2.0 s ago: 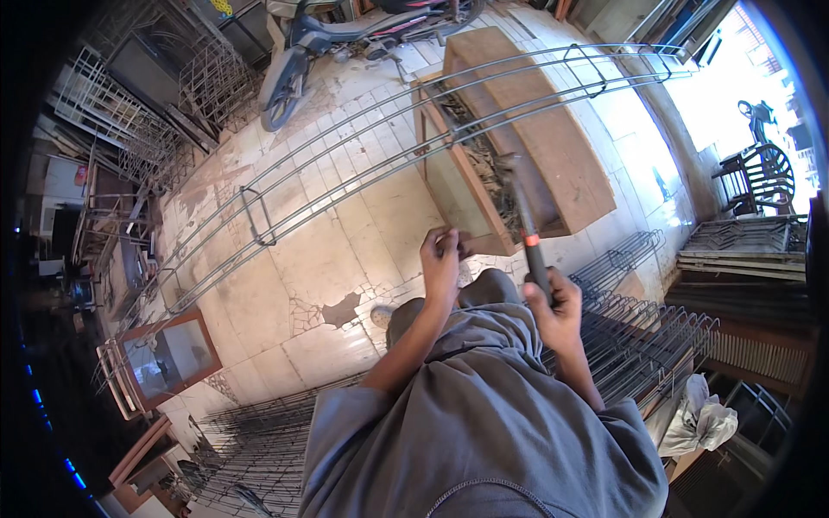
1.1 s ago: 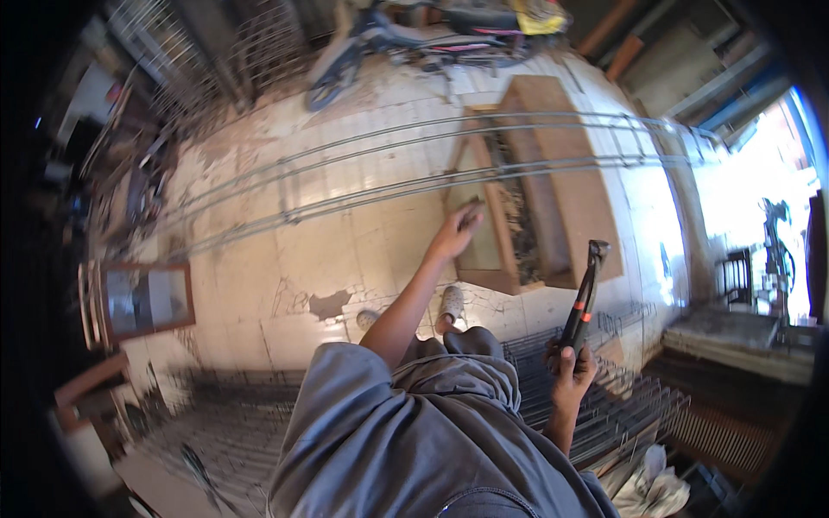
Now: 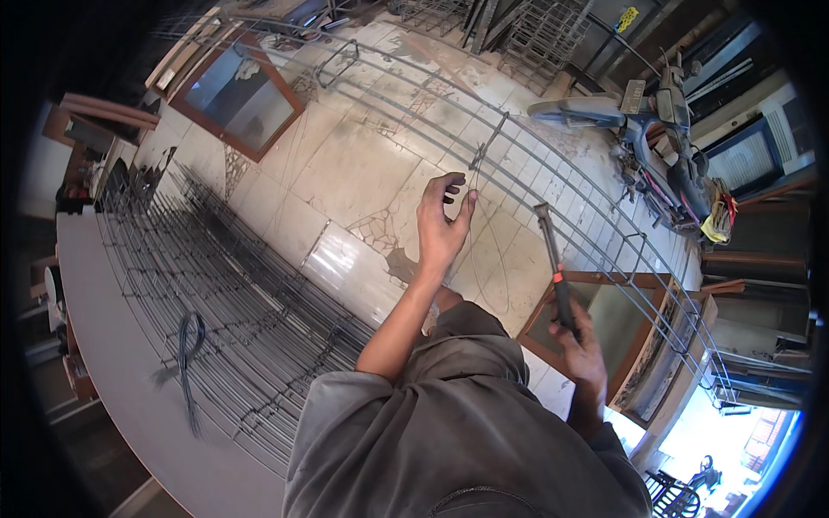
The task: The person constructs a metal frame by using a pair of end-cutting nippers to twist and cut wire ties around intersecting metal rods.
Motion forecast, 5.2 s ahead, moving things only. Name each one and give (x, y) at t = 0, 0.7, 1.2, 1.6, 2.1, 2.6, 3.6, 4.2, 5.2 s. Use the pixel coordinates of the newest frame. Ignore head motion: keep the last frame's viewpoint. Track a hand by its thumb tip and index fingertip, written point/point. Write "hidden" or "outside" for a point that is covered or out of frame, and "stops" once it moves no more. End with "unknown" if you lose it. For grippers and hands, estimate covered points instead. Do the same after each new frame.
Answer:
end-cutting nippers with black and orange handles: (558, 272) (541, 182) (534, 168) (524, 157) (508, 157) (538, 171) (526, 153) (548, 189) (549, 196)
thin tie wire: hidden (508, 213) (529, 221) (520, 216) (478, 187) (477, 179) (491, 175) (504, 182) (504, 183)
left hand: (474, 194)/(461, 179) (485, 179)/(483, 162) (489, 178)/(483, 164) (489, 179)/(484, 171) (491, 209)/(478, 194) (549, 200)/(548, 154) (493, 180)/(486, 171) (497, 180)/(497, 176) (495, 178)/(498, 172)
right hand: (553, 328)/(550, 305) (584, 248)/(571, 203) (576, 226)/(566, 183) (570, 187)/(564, 174) (535, 167)/(557, 172) (562, 189)/(567, 136) (542, 141)/(580, 164) (565, 180)/(591, 226) (568, 190)/(584, 238)

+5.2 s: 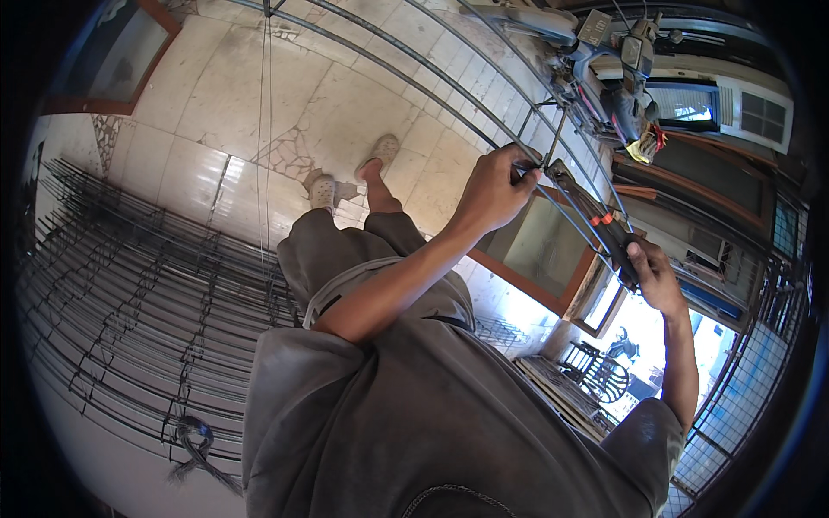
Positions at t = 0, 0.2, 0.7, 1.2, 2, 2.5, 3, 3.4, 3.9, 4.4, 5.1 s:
end-cutting nippers with black and orange handles: (600, 219) (599, 220) (605, 218) (606, 222) (606, 216) (607, 213) (609, 207) (614, 208) (612, 201) (613, 204) (608, 207)
thin tie wire: (539, 175) (540, 175) (535, 169) (538, 169) (546, 188) (550, 187) (554, 225) (552, 220) (554, 210) (558, 214) (577, 225)
left hand: (537, 175)/(535, 162) (535, 173)/(533, 163) (539, 180)/(525, 151) (619, 231)/(640, 201) (556, 215)/(546, 166) (548, 211)/(544, 174) (568, 333)/(582, 332) (563, 247)/(555, 224) (566, 243)/(553, 197) (561, 232)/(555, 194) (502, 257)/(508, 245)
right hand: (635, 243)/(622, 265) (632, 243)/(620, 265) (646, 231)/(623, 252) (650, 239)/(642, 233) (656, 269)/(648, 242) (653, 258)/(646, 235) (661, 250)/(652, 222) (658, 246)/(647, 221) (661, 251)/(651, 223) (659, 249)/(651, 225) (663, 232)/(647, 233)

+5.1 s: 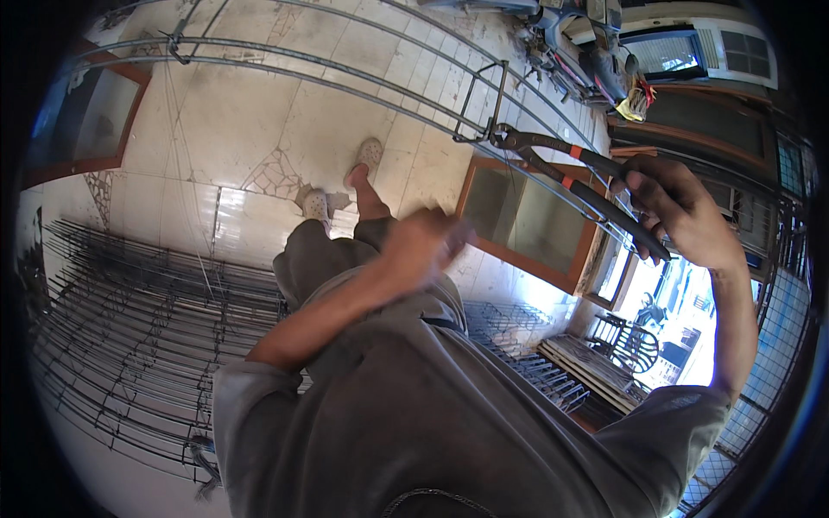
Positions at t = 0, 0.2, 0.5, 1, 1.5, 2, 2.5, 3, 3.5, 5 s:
end-cutting nippers with black and orange handles: (573, 168) (574, 168) (582, 182) (590, 184) (584, 184) (586, 183) (586, 179) (587, 185) (566, 218) (553, 255)
thin tie wire: (508, 188) (508, 188) (506, 233) (481, 230) hidden hidden hidden hidden hidden hidden
left hand: (467, 244)/(472, 231) (577, 294)/(602, 273) (588, 198)/(610, 144) (580, 205)/(597, 159) (582, 196)/(601, 151) (584, 201)/(607, 135) (592, 183)/(608, 150) (589, 208)/(604, 149) (554, 210)/(554, 207) (526, 254)/(545, 217)
right hand: (644, 186)/(627, 190) (645, 180)/(625, 187) (635, 187)/(633, 158) (611, 226)/(634, 195) (612, 233)/(622, 166) (615, 209)/(636, 149) (624, 175)/(631, 207) (621, 211)/(629, 159) (617, 225)/(587, 244) (616, 254)/(561, 275)

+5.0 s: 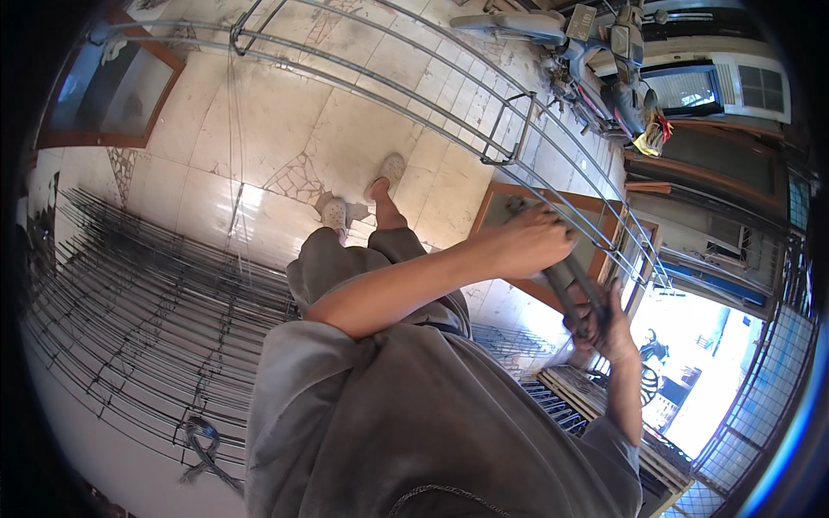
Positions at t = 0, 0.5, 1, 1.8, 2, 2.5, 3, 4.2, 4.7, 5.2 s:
end-cutting nippers with black and orange handles: (563, 275) (461, 320) (450, 288) (513, 242) (546, 240) (509, 240) (499, 226) (280, 277) (248, 279) (280, 326)
left hand: (538, 272)/(558, 238) (478, 287)/(467, 273) (351, 273)/(343, 271) (258, 262)/(269, 261) (227, 251)/(238, 247) (191, 216)/(201, 213) (181, 221)/(193, 214) unknown
right hand: (622, 276)/(569, 294) (477, 342)/(467, 351) (461, 300)/(454, 309) (494, 262)/(510, 244) (512, 247)/(532, 239) (488, 245)/(499, 246) (482, 239)/(497, 236) (268, 287)/(282, 283) (228, 289)/(243, 300) (260, 315)/(277, 321)

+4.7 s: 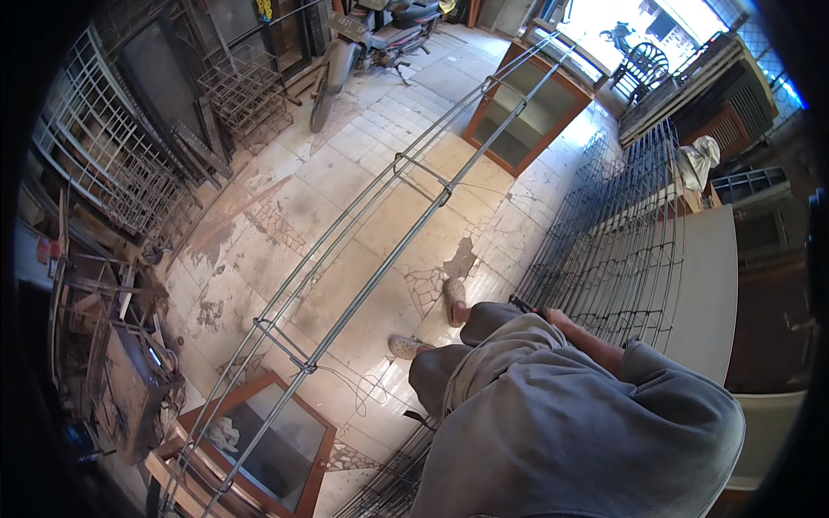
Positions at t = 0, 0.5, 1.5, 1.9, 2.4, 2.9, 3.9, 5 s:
end-cutting nippers with black and orange handles: (526, 307) (563, 291) (528, 302) (540, 287) (568, 172) (525, 169) (495, 176) (486, 166)
left hand: (256, 484)/(258, 479) (266, 477)/(270, 472) (400, 404)/(405, 400) (423, 350)/(422, 352) (447, 259)/(436, 259) (459, 218)/(437, 209) (463, 198)/(452, 196) (462, 195)/(454, 196)
right hand: (531, 322)/(537, 318) (553, 303)/(558, 294) (539, 311)/(542, 313) (544, 291)/(550, 302) (579, 191)/(569, 199) (575, 195)/(568, 178) (549, 193)/(539, 178) (531, 169)/(515, 140)

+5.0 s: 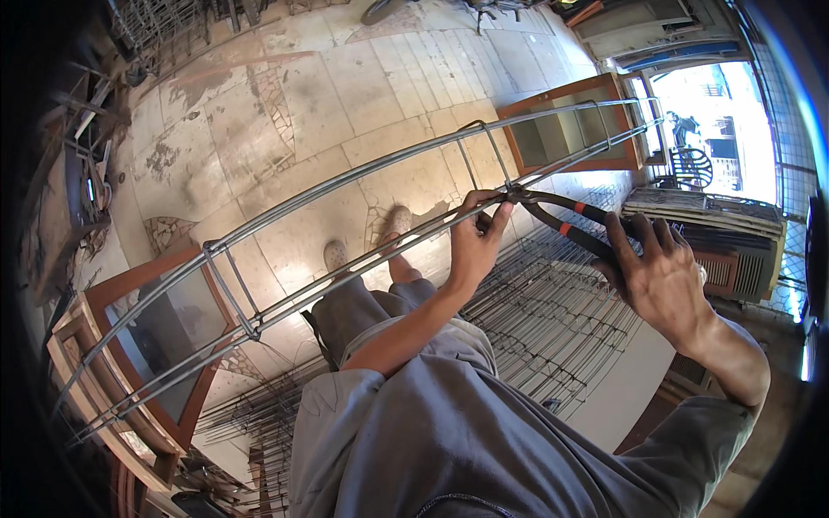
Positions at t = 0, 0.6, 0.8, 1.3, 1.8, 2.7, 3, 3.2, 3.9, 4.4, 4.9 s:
end-cutting nippers with black and orange handles: (571, 218) (575, 215) (584, 224) (587, 220) (583, 204) (578, 193) (582, 228) (590, 226) (584, 217) (590, 209) (576, 207)
thin tie wire: (503, 207) (502, 232) (522, 278) (513, 276) (510, 219) (505, 201) (517, 230) (512, 229) (516, 275) (517, 304) hidden
left hand: (510, 208)/(498, 200) (594, 294)/(612, 267) (608, 237)/(606, 184) (591, 222)/(591, 191) (519, 241)/(509, 224) (505, 208)/(499, 191) (580, 274)/(585, 239) (592, 233)/(599, 199) (597, 236)/(599, 191) (601, 214)/(586, 181) (478, 154)/(504, 140)
right hand: (611, 258)/(616, 220) (626, 211)/(624, 215) (622, 227)/(621, 221) (616, 243)/(622, 196) (622, 235)/(637, 194) (609, 215)/(616, 184) (622, 235)/(622, 247) (618, 238)/(617, 229) (606, 246)/(614, 231) (640, 229)/(615, 200) (625, 224)/(634, 206)

